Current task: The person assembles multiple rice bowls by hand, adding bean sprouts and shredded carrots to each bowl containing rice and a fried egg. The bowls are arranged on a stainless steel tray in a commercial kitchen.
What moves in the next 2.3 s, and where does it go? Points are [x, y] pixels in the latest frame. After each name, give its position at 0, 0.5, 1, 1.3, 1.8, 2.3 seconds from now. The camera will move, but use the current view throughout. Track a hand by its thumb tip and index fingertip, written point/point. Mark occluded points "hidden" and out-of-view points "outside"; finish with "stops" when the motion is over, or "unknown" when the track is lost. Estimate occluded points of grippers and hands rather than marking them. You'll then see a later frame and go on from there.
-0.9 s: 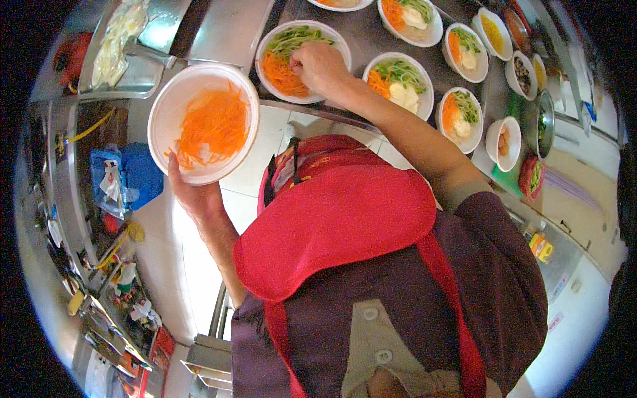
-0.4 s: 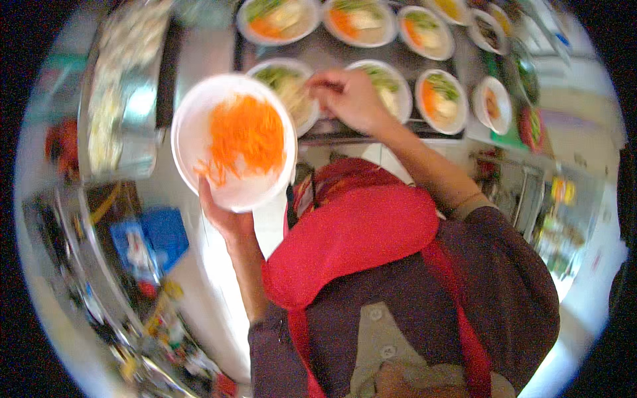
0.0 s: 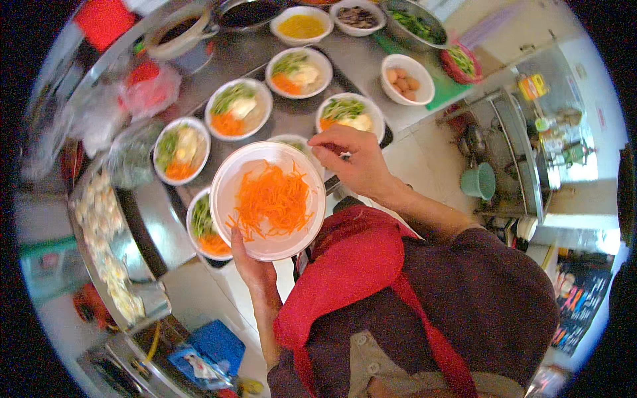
white plastic bowl of shredded carrots: [268, 200] [367, 68] [417, 63] [408, 68] [400, 75] [388, 70]
bunch of shredded carrots: [272, 201] [370, 77] [417, 74] [404, 86] [406, 88] [382, 91]
left hand: [233, 228]/[241, 211] [346, 69]/[347, 73] [404, 51]/[391, 58] [391, 57]/[379, 63] [379, 61]/[363, 70] [367, 67]/[351, 71]
right hand: [319, 149]/[314, 140] [441, 88]/[437, 87] [413, 58]/[404, 42] [414, 95]/[401, 88] [411, 109]/[404, 107] [384, 95]/[384, 89]

